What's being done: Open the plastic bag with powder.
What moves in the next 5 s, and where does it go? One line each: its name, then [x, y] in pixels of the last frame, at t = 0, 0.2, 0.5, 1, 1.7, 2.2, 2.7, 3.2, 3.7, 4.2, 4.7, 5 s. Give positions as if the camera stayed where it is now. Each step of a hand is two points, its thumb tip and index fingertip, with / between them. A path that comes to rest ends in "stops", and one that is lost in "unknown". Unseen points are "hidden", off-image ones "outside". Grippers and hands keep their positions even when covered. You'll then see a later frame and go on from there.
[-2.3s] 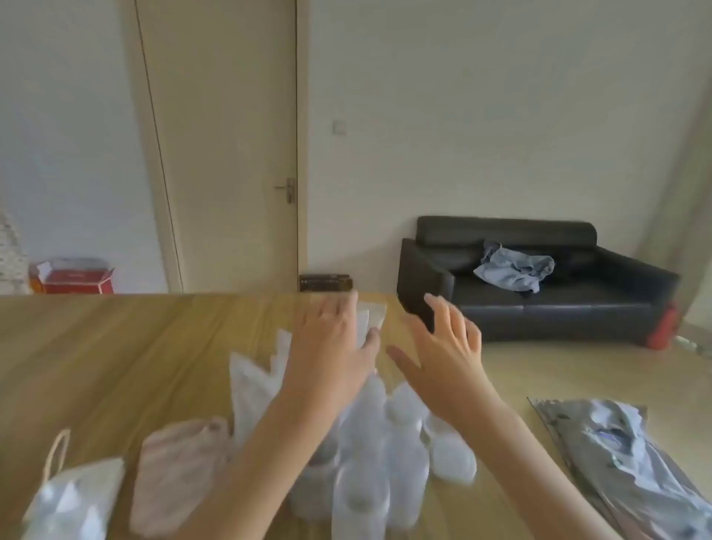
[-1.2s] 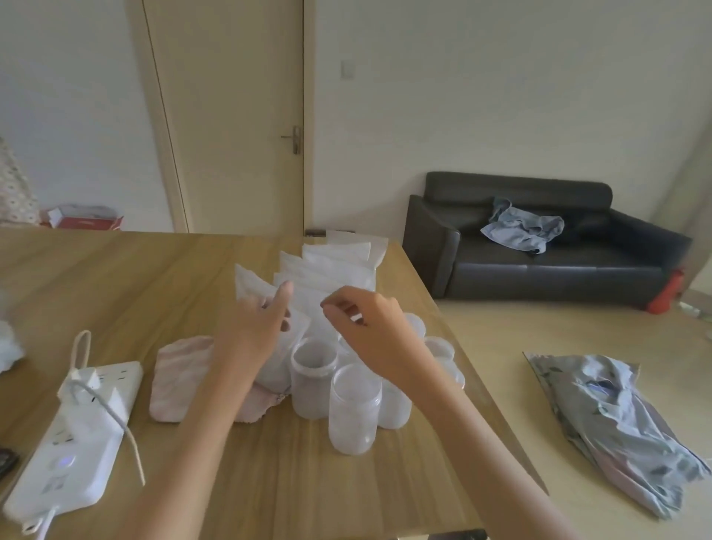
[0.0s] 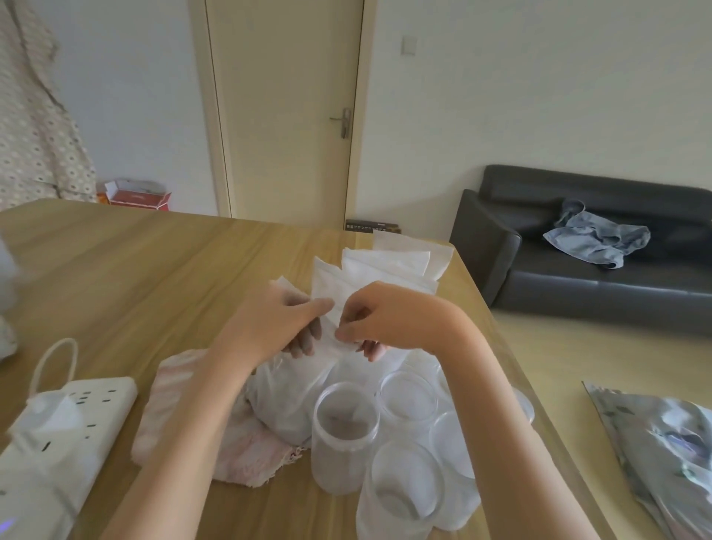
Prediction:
clear plastic bag of gray powder: [294, 373] [299, 366] [299, 370] [304, 369] [311, 370] [309, 362] [303, 357] [305, 362] [307, 308] [430, 200] [490, 338] [493, 399]
left hand: [332, 301]/[316, 339] [326, 279]/[313, 330] [329, 287]/[329, 332] [328, 303]/[335, 322] [330, 320]/[329, 343] [315, 322]/[293, 346] [282, 304]/[272, 327] [338, 273]/[305, 330] [294, 245]/[307, 262] [413, 95]/[448, 103] [420, 265]/[451, 266] [402, 350]/[423, 347]
right hand: [341, 331]/[346, 340] [344, 304]/[344, 318] [335, 319]/[332, 319] [325, 314]/[345, 329] [353, 319]/[356, 329] [343, 298]/[343, 305] [359, 291]/[361, 302] [373, 268]/[383, 285] [386, 276]/[397, 287] [422, 276]/[385, 285] [563, 328]/[504, 321] [589, 352]/[536, 344]

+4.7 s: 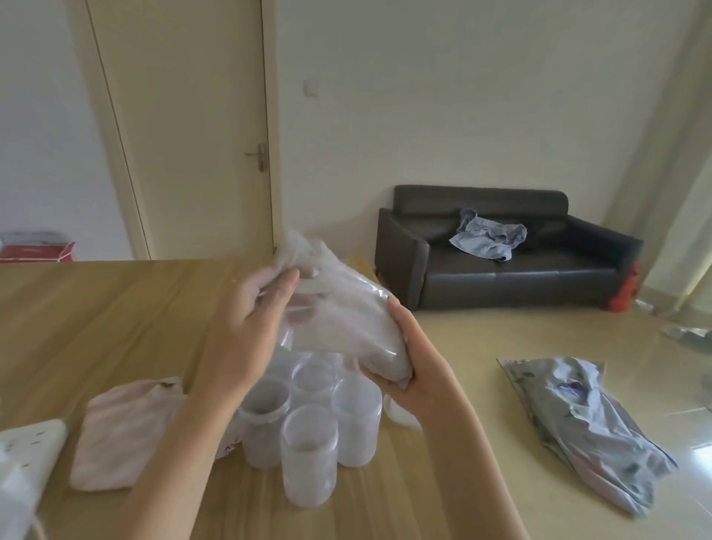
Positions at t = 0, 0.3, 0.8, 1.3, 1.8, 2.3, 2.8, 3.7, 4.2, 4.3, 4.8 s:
clear plastic bag of gray powder: [343, 312] [338, 343] [352, 363] [320, 361] [308, 362] [316, 351] [339, 337] [312, 393] [300, 385] [297, 385] [319, 310]
left hand: [291, 272]/[312, 270] [283, 328]/[302, 326] [327, 322]/[344, 324] [280, 309]/[308, 320] [271, 308]/[301, 321] [266, 316]/[288, 318] [278, 331]/[297, 319] [258, 339]/[270, 380] [233, 338]/[243, 371] [237, 337]/[248, 375] [284, 329]/[272, 302]
right hand: [394, 300]/[373, 306] [396, 308]/[378, 312] [434, 325]/[394, 361] [410, 365]/[392, 370] [402, 367]/[390, 363] [430, 322]/[421, 321] [456, 292]/[442, 294] [381, 390]/[351, 385] [385, 388]/[346, 378] [388, 381]/[351, 398] [402, 253]/[391, 295]

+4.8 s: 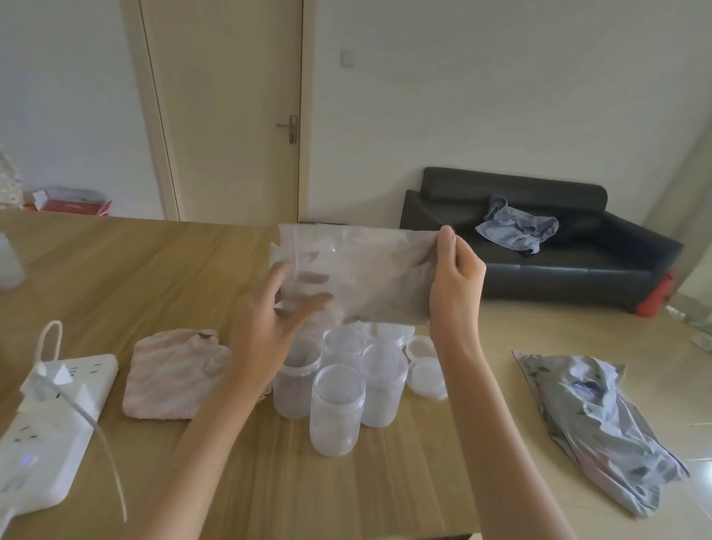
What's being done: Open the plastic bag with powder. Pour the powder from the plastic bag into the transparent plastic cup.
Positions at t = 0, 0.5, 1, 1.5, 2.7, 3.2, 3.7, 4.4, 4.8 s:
clear plastic bag of gray powder: [359, 275] [345, 261] [335, 279] [324, 285] stops
left hand: [326, 290]/[314, 264] [312, 293]/[306, 281] [290, 308]/[299, 310] [269, 306]/[282, 313] [262, 309]/[288, 317] [263, 310]/[281, 331] [263, 309]/[285, 323] stops
right hand: [445, 227]/[433, 266] [400, 193]/[404, 230] [378, 204]/[370, 234] [363, 210]/[359, 243] [362, 209]/[364, 239] [362, 202]/[365, 233] stops

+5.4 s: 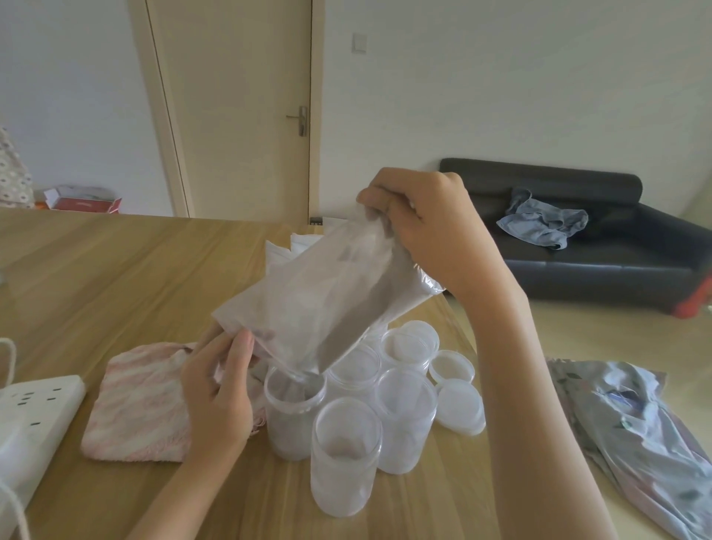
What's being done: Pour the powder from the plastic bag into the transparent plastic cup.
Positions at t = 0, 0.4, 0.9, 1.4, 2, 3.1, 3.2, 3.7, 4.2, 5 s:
left hand: [246, 328]/[273, 353] [245, 334]/[264, 365] [246, 335]/[262, 368] [247, 334]/[263, 367] [245, 334]/[261, 369] [249, 332]/[267, 366] [250, 332]/[266, 366] [253, 335]/[269, 369] [253, 331]/[276, 363] [254, 333]/[264, 373]

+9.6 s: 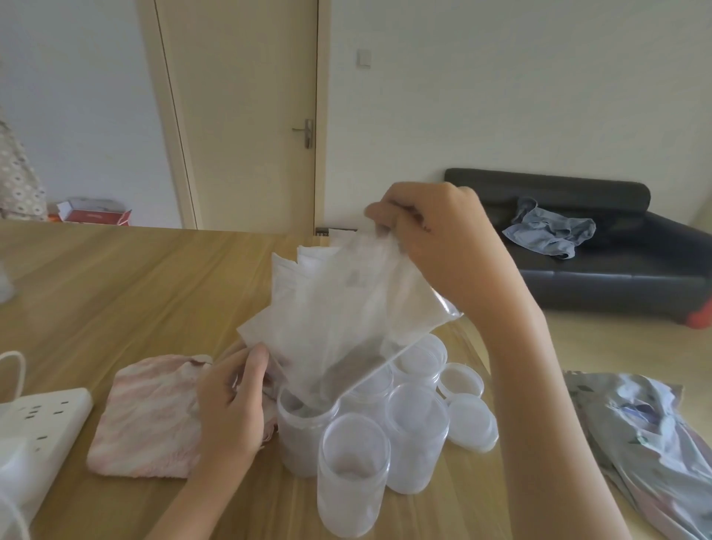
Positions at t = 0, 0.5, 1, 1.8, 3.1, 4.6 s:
clear plastic bag of gray powder: [346, 318] [345, 316] [348, 320] [348, 319] [339, 309] [332, 311]
left hand: [261, 350]/[266, 390] [263, 348]/[268, 390] [262, 348]/[263, 391] [263, 348]/[266, 386] [262, 350]/[279, 387] [297, 347]/[307, 361]
right hand: [375, 204]/[387, 237] [376, 202]/[391, 236] [379, 210]/[393, 242] [382, 209]/[390, 236] [401, 251]/[402, 258] [391, 238]/[395, 248]

